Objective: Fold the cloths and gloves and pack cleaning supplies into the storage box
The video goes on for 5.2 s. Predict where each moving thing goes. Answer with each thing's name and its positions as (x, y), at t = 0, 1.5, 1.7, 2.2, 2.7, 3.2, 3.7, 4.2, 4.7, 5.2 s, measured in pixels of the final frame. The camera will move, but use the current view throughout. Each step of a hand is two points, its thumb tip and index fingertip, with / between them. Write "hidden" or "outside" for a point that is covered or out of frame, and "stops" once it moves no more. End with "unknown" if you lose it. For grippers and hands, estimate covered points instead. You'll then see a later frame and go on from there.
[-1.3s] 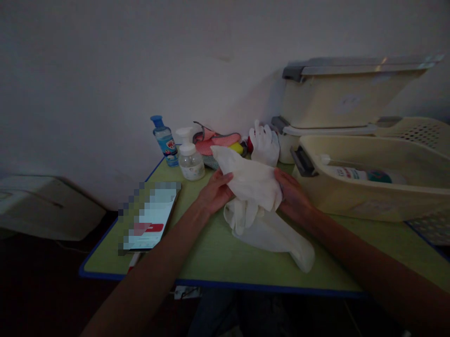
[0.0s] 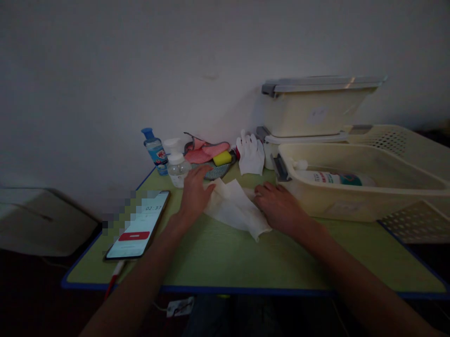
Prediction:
translucent white latex glove: (238, 210) (204, 186) (206, 180) (196, 189) (198, 97) (212, 206) (214, 215) (213, 207) (212, 228) (212, 228)
translucent white latex glove: (252, 194) (270, 227) (270, 227) (270, 227) (270, 227) (270, 227) (248, 210) (263, 214) (242, 170) (199, 173)
left hand: (216, 185)/(218, 172) (209, 156)/(209, 139) (195, 127)/(191, 131) (192, 126)/(195, 121) (185, 69)/(189, 78) (198, 239)/(210, 246) (202, 221)/(216, 216) (246, 235)/(237, 204) (236, 190)/(234, 175) (210, 122)/(205, 113)
right hand: (266, 203)/(259, 206) (224, 141)/(244, 139) (235, 106)/(255, 104) (233, 103)/(246, 104) (224, 76)/(233, 72) (238, 238)/(234, 243) (263, 210)/(248, 205) (272, 210)/(262, 198) (245, 180)/(248, 143) (220, 129)/(219, 123)

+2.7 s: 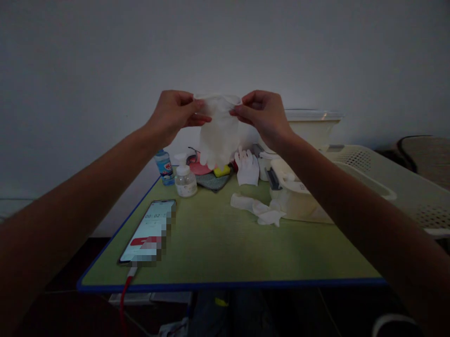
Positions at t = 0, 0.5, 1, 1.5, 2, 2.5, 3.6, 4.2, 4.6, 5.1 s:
translucent white latex glove: (219, 131) (219, 211) (221, 219) (218, 212) (220, 229) stops
translucent white latex glove: (260, 209) (260, 209) (252, 212) (263, 215) (248, 178) (215, 182) (225, 162) (216, 158) (217, 168) (219, 215)
left hand: (205, 107)/(207, 113) (206, 241)/(216, 248) (209, 225)/(220, 221) (246, 237)/(237, 211) (238, 198)/(236, 185) (220, 143)/(216, 136) (212, 130)/(207, 127) (201, 114)/(199, 102) (203, 132)/(205, 126) (203, 245)/(209, 245)
right hand: (233, 113)/(239, 112) (240, 239)/(237, 243) (260, 215)/(247, 211) (268, 215)/(258, 205) (246, 189)/(248, 159) (229, 150)/(228, 144) (244, 136)/(244, 132) (237, 114)/(243, 124) (233, 136)/(239, 132) (239, 241)/(235, 246)

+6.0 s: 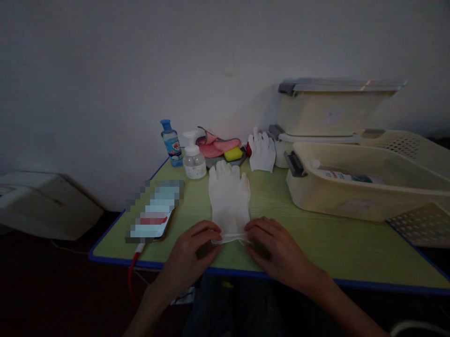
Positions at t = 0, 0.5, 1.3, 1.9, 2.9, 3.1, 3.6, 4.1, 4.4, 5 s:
translucent white latex glove: (230, 217) (230, 212) stops
left hand: (219, 243)/(224, 244) (220, 241)/(225, 240) (220, 242)/(227, 237) (219, 238)/(224, 234) (211, 232)/(218, 226) (211, 233)/(218, 227) (210, 234)/(218, 229) (211, 232)/(219, 228) (212, 232)/(219, 229) (213, 240)/(224, 237)
right hand: (250, 243)/(246, 243) (249, 241)/(242, 240) (249, 239)/(242, 238) (254, 237)/(246, 237) (256, 234)/(244, 230) (256, 234)/(245, 231) (255, 235)/(244, 234) (255, 234)/(244, 232) (256, 234)/(244, 232) (258, 237)/(245, 235)

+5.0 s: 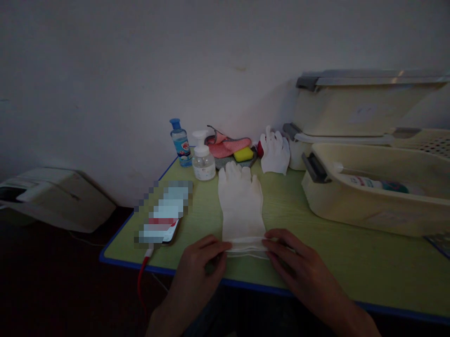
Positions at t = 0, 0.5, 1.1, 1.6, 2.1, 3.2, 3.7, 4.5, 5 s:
translucent white latex glove: (242, 216) (242, 215) (242, 215) (242, 213) (242, 214) (242, 211) (242, 212) (243, 212) (244, 203)
left hand: (224, 249)/(236, 246) (223, 249)/(236, 243) (220, 245)/(234, 241) (224, 241)/(236, 240) (223, 241)/(231, 246) (226, 247)/(230, 249) (227, 249)/(231, 255) (233, 251)/(239, 255) (234, 230)/(235, 229)
right hand: (274, 250)/(260, 246) (274, 248)/(259, 247) (275, 249)/(261, 250) (277, 246)/(266, 248) (280, 249)/(267, 254) (276, 248)/(267, 247) (266, 251)/(254, 240) (270, 254)/(264, 258) (271, 236)/(272, 236)

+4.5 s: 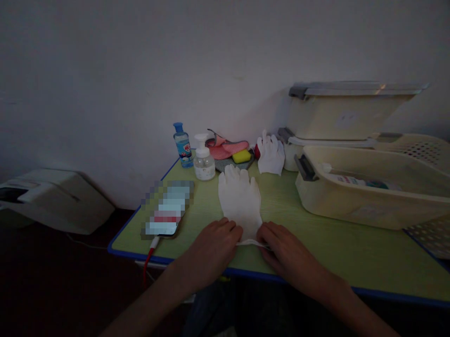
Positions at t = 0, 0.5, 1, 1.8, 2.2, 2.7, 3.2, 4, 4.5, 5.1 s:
translucent white latex glove: (240, 208) (241, 198) (246, 164) (249, 149) (252, 150) (256, 144) (250, 173) (248, 194) (249, 216) (251, 224)
translucent white latex glove: (240, 203) (240, 196) (247, 165) (251, 148) (254, 150) (259, 143) (251, 171) (248, 192) (251, 214) (252, 221)
left hand: (232, 243)/(237, 246) (233, 223)/(233, 221) (234, 148)/(238, 150) (243, 79)/(242, 76) (241, 79)/(243, 75) (247, 67)/(249, 62) (240, 106)/(242, 105) (231, 221)/(238, 224) (227, 254)/(238, 257) (234, 259)/(242, 261)
right hand: (265, 245)/(260, 248) (266, 228)/(266, 228) (268, 152)/(273, 151) (285, 86)/(288, 85) (292, 80)/(291, 74) (302, 68)/(308, 60) (276, 108)/(277, 102) (270, 224)/(265, 227) (274, 260)/(269, 265) (281, 235)/(270, 232)

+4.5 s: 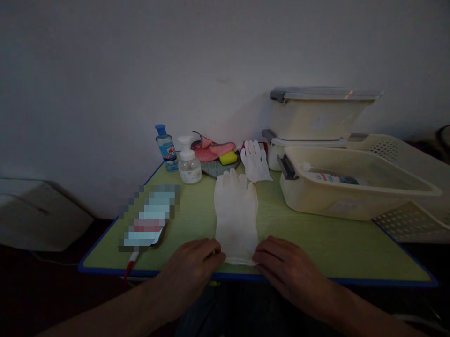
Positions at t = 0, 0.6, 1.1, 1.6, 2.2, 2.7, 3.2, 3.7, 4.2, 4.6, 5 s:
left hand: (212, 258)/(224, 261) (220, 264)/(228, 264) (259, 239)/(253, 213) (266, 252)/(255, 214) (267, 251)/(260, 215) (268, 258)/(257, 216) (269, 260)/(259, 218) (267, 259)/(262, 223) (267, 255)/(261, 225) (262, 247)/(254, 214) (264, 255)/(256, 218)
right hand: (259, 260)/(254, 265) (265, 234)/(255, 232) (264, 195)/(252, 187) (256, 188)/(256, 188) (260, 190)/(256, 189) (262, 189)/(257, 189) (260, 192)/(257, 189) (256, 192)/(263, 190) (261, 199)/(263, 196) stops

